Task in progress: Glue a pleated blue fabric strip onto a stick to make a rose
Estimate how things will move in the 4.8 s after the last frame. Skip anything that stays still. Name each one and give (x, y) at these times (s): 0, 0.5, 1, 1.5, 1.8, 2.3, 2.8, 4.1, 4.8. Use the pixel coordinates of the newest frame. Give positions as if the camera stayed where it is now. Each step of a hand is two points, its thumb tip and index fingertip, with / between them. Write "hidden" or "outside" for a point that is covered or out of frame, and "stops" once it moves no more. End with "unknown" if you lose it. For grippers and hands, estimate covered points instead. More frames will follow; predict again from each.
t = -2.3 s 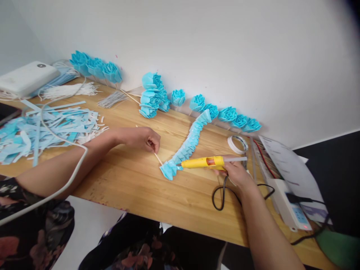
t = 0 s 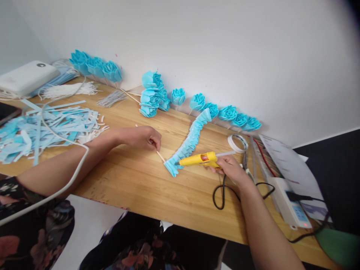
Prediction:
yellow hot glue gun: (202, 159) (202, 159) (202, 158) (202, 159) (202, 159) (212, 155) (209, 155) (215, 157) (206, 157)
right hand: (211, 160)/(211, 171) (211, 160)/(211, 171) (211, 159)/(212, 172) (210, 160)/(211, 171) (209, 163)/(210, 171) (217, 153)/(218, 166) (216, 157)/(217, 167) (219, 153)/(218, 162) (216, 157)/(217, 168)

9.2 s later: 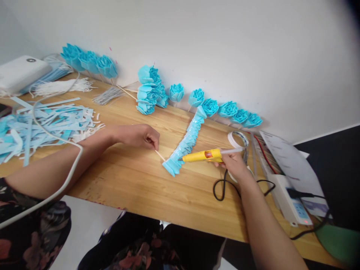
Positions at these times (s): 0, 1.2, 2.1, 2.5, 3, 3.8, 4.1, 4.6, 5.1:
yellow hot glue gun: (206, 155) (206, 154) (206, 154) (206, 155) (208, 155) (206, 157) (210, 157) (220, 148) (219, 147)
right hand: (214, 151)/(214, 160) (215, 154)/(216, 166) (214, 152)/(214, 162) (213, 151)/(216, 161) (214, 151)/(216, 160) (212, 151)/(214, 161) (217, 151)/(220, 161) (225, 147)/(221, 156) (225, 147)/(219, 155)

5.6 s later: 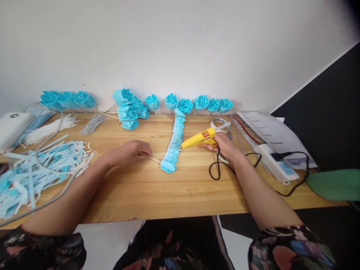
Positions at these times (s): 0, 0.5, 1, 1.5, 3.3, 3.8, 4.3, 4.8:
yellow hot glue gun: (203, 137) (196, 141) (193, 144) (192, 143) (208, 127) (197, 142) (197, 144) (200, 141)
left hand: (150, 156)/(150, 160) (150, 155)/(151, 160) (150, 155)/(151, 160) (149, 155)/(151, 159) (149, 150)/(153, 153) stops
right hand: (207, 136)/(203, 143) (202, 140)/(203, 149) (199, 142)/(203, 149) (199, 142)/(201, 150) (203, 141)/(196, 138) (194, 151)/(195, 155) (195, 151)/(196, 158) (198, 147)/(197, 155)

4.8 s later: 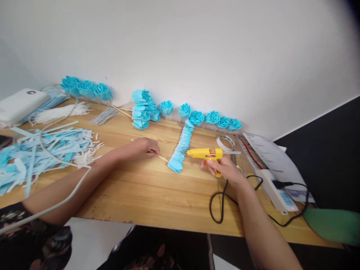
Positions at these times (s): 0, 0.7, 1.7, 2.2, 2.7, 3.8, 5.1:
right hand: (206, 160)/(201, 167) (204, 159)/(200, 165) (200, 161)/(198, 167) (200, 161)/(198, 167) (200, 162)/(198, 168) stops

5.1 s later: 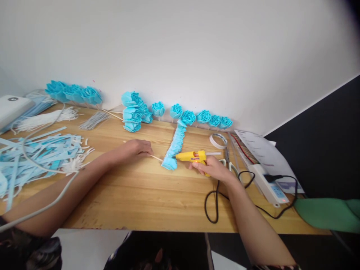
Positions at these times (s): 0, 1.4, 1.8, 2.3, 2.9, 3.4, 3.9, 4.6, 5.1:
yellow hot glue gun: (195, 156) (199, 153) (194, 154) (195, 155) (194, 155) (193, 157) (197, 153) (194, 153) (202, 147)
right hand: (192, 163)/(194, 172) (196, 159)/(192, 165) (191, 162)/(193, 169) (192, 162)/(193, 170) (191, 162)/(191, 168) (191, 164)/(190, 169) (194, 159)/(192, 165) (191, 161)/(190, 164) (198, 153)/(193, 157)

